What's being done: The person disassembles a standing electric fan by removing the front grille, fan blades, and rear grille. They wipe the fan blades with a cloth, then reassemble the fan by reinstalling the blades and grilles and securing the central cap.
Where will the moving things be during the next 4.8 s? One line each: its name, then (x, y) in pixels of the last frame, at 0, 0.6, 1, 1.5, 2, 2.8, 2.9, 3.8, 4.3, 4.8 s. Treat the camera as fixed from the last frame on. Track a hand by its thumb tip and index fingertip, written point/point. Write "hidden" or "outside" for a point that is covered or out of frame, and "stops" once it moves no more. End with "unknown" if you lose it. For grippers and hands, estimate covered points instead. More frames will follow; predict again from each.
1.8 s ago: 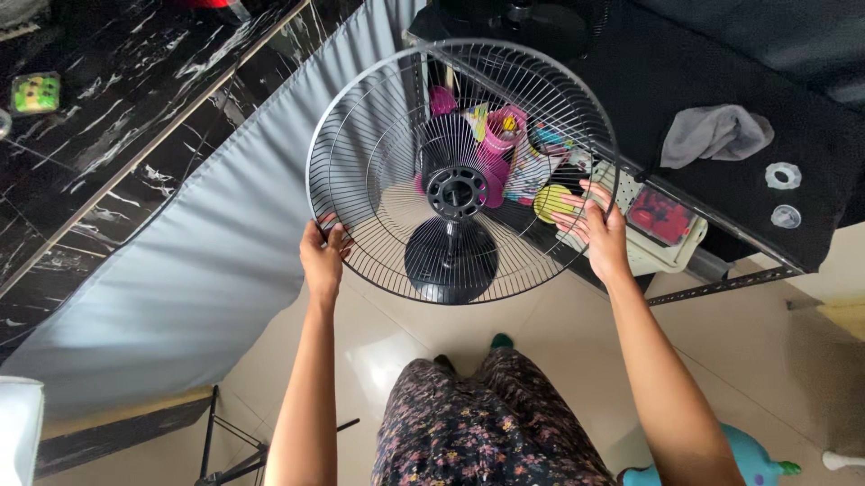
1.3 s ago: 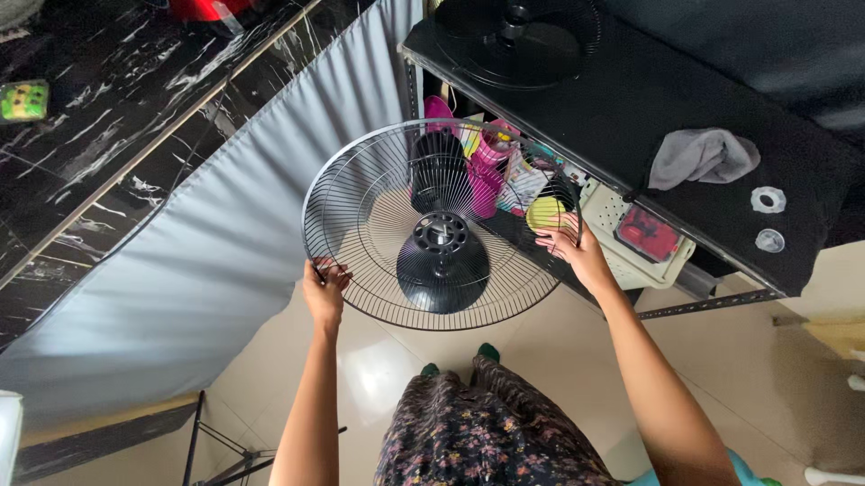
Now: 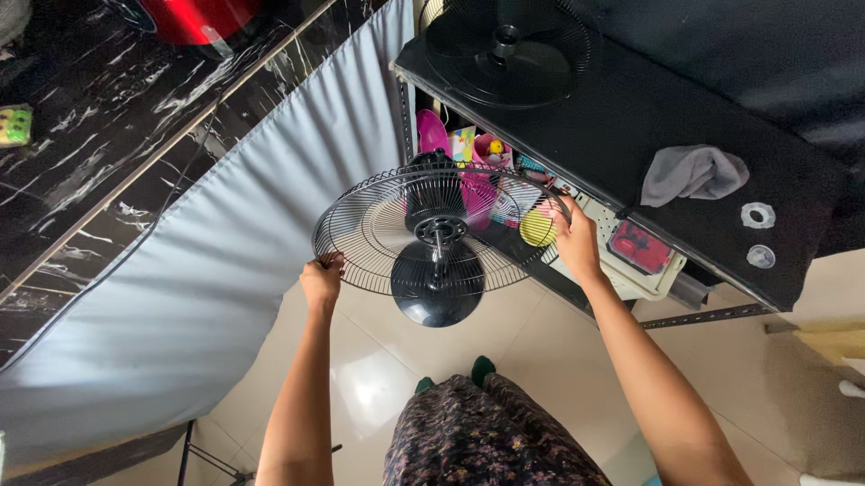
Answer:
left hand: (340, 257)/(338, 257) (341, 258)/(340, 264) (343, 260)/(343, 266) (334, 240)/(333, 254) (331, 229)/(325, 250) (331, 226)/(329, 248) (331, 227)/(329, 248) (335, 229)/(321, 217) (338, 229)/(324, 219) (348, 243)/(296, 225)
right hand: (556, 213)/(553, 200) (544, 185)/(538, 172) (532, 182)/(518, 160) (535, 185)/(525, 164) (540, 177)/(534, 164) (537, 175)/(535, 162) (534, 179)/(538, 166) (544, 189)/(545, 168) (544, 194)/(548, 173) (547, 209)/(578, 173)

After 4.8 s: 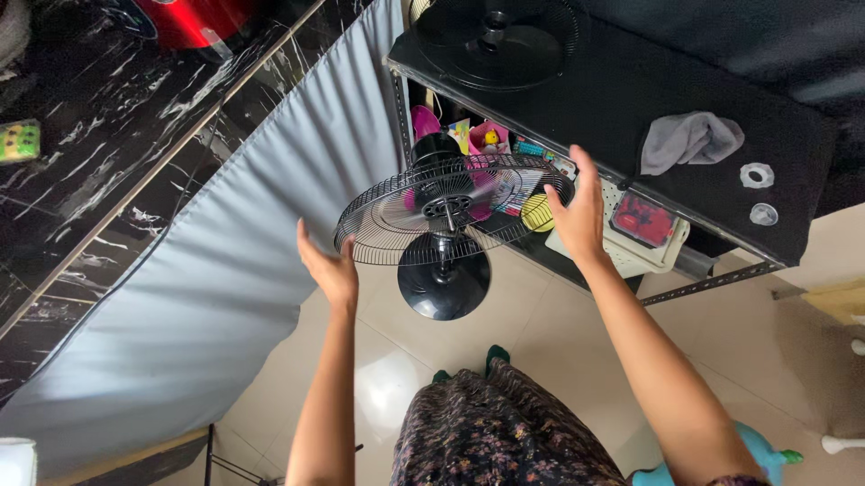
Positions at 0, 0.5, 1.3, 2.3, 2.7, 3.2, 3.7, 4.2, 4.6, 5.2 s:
white plastic lock nut: (757, 175) (757, 175) (735, 205) hidden hidden hidden hidden hidden hidden hidden
gray and yellow cloth: (689, 140) (689, 140) (674, 166) (736, 154) (726, 158) (701, 170) (721, 160) (738, 136) (740, 144) (746, 128)
left hand: (354, 239)/(301, 225) (468, 287)/(461, 266) (616, 223)/(606, 195) (712, 163)/(694, 144) (692, 122)/(678, 140) (643, 126)/(644, 159) (686, 123)/(664, 147) (713, 124)/(673, 139) (695, 118)/(672, 134) (694, 113)/(680, 133)
right hand: (547, 189)/(574, 151) (606, 259)/(636, 232) (702, 229)/(740, 199) (716, 157)/(676, 163) (685, 148)/(667, 163) (688, 142)/(671, 172) (679, 170)/(675, 151) (700, 165)/(707, 132) (701, 163)/(708, 136) (705, 157)/(723, 134)

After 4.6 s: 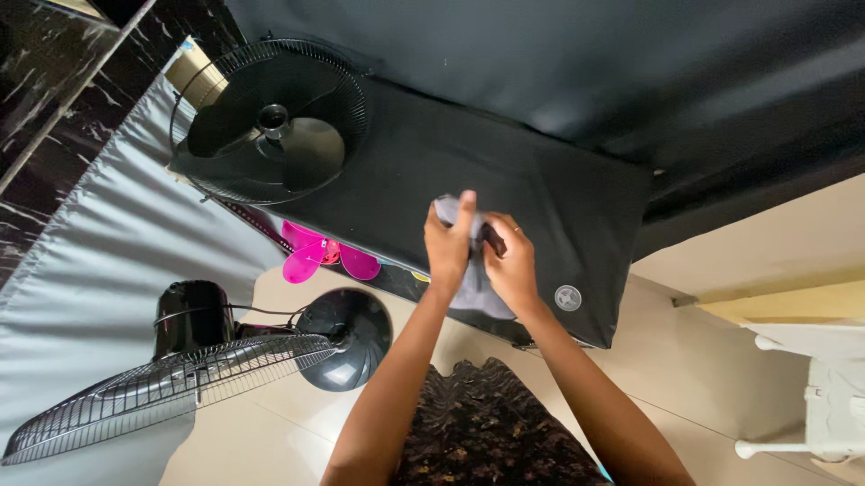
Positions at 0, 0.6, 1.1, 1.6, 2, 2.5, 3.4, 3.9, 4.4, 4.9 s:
black wire rear fan grille: (176, 386) (176, 386) (176, 386) (176, 386) (176, 386) (176, 386) (186, 401) (218, 377) (221, 371) (222, 363)
white plastic lock nut: hidden hidden hidden (513, 222) (521, 223) (387, 291) (256, 411) (258, 417) (253, 426) (272, 378)
gray and yellow cloth: (473, 259) (475, 240) (483, 264) (478, 254) (496, 238) stops
left hand: (464, 200)/(460, 208) (465, 193)/(467, 205) (458, 202)/(469, 212) (449, 201)/(462, 197) (460, 217)/(452, 199) (411, 283)/(390, 273) (276, 403)/(246, 398) (274, 407)/(245, 406) (266, 415)/(242, 413) (280, 371)/(266, 376)
right hand: (486, 241)/(482, 216) (486, 236)/(493, 213) (495, 225)/(494, 210) (495, 242)/(519, 205) (504, 243)/(530, 206) (410, 310)/(394, 279) (181, 386)/(112, 369) (221, 332)/(185, 332) (221, 309)/(193, 305) (236, 300)/(203, 296)

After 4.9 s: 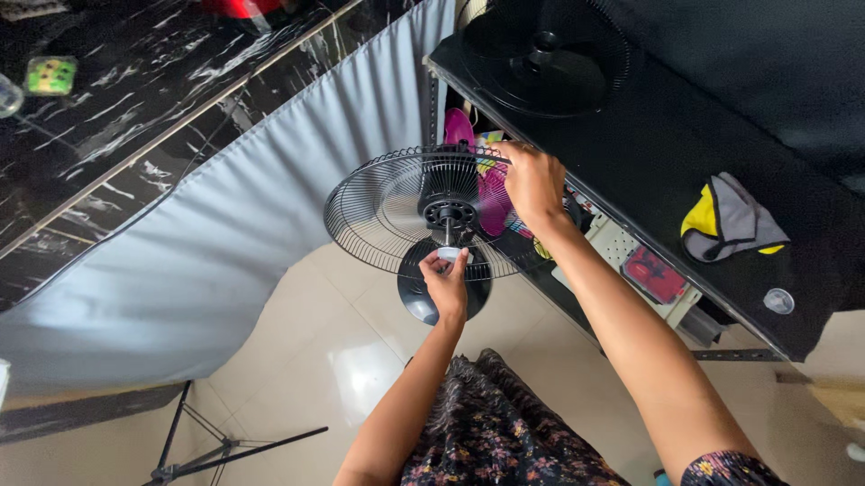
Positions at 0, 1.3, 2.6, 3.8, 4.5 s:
white plastic lock nut: (449, 255) (451, 219) stops
left hand: (464, 251)/(438, 253) (440, 219)/(430, 224) (415, 224)/(420, 227) (425, 212)/(433, 219) (462, 226)/(442, 209)

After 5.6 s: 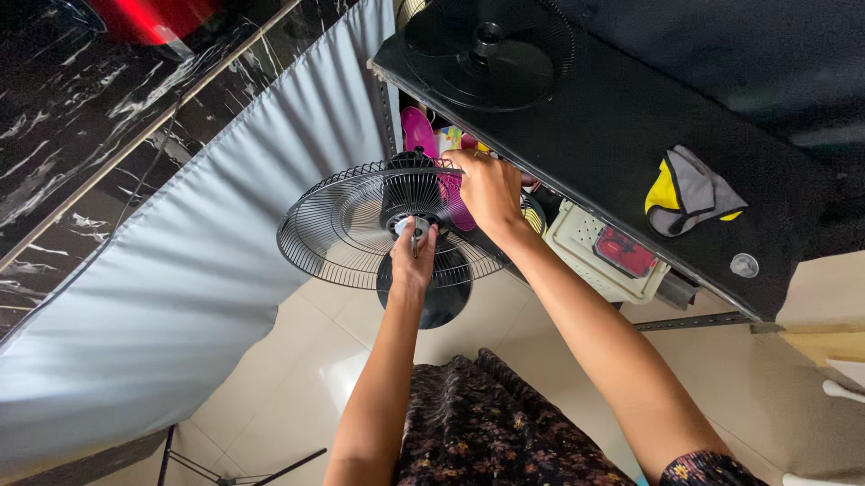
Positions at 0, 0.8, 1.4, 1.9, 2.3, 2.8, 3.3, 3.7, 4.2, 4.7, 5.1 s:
left hand: (410, 219)/(416, 222) (416, 222)/(419, 231) (422, 227)/(394, 235) (427, 219)/(402, 220) (429, 223)/(396, 222) (414, 216)/(396, 225) (422, 219)/(399, 219) (426, 227)/(411, 214) (413, 214)/(409, 220) (415, 216)/(392, 224) (424, 219)/(399, 224)
right hand: (466, 165)/(446, 153) (465, 166)/(446, 153) (461, 166)/(443, 154) (460, 168)/(450, 147) (470, 173)/(465, 146) (493, 175)/(475, 148) stops

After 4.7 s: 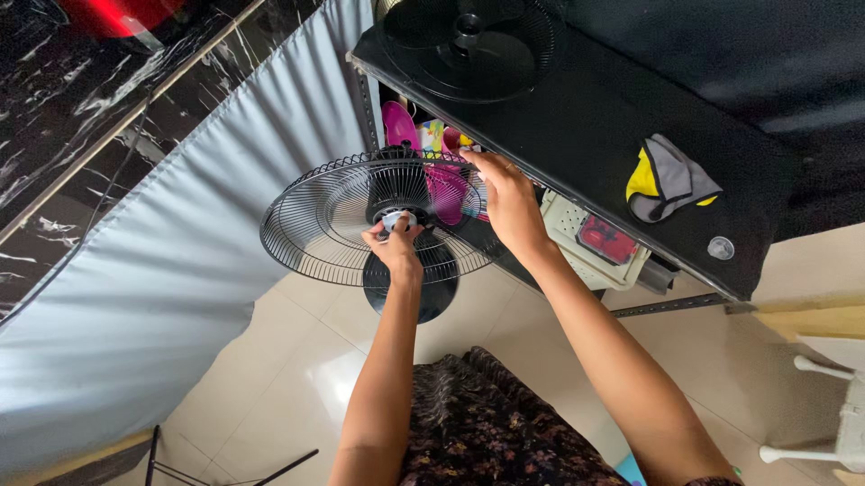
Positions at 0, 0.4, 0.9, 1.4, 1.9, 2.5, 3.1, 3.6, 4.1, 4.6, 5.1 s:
black wire rear fan grille: (393, 217) (392, 220) (395, 220) (404, 221) (408, 201) stops
gray and yellow cloth: (669, 178) (669, 178) (669, 178) (669, 178) (669, 178) (669, 178) (669, 178) (669, 178) (669, 178) (656, 193) (654, 200)
black three-blade fan propeller: (468, 31) (468, 31) (468, 31) (468, 31) (468, 31) (468, 31) (489, 43) (475, 67) (520, 41) (629, 38) (641, 59)
left hand: (405, 215)/(382, 225) (415, 218)/(389, 225) (419, 224)/(392, 220) (421, 244)/(398, 222) (484, 262)/(493, 245) (616, 178)/(630, 155) (507, 103)/(480, 93) (485, 104)/(461, 106) (528, 88)/(515, 91) (610, 112)/(602, 99) (619, 130)/(610, 118)
right hand: (485, 176)/(465, 149) (485, 178)/(464, 151) (485, 180)/(465, 153) (493, 184)/(486, 152) (539, 224)/(546, 190) (649, 186)/(648, 166) (687, 154)/(687, 137) (620, 138)/(617, 121) (620, 113)/(618, 94) (665, 206)/(683, 194) (637, 197)/(647, 184)

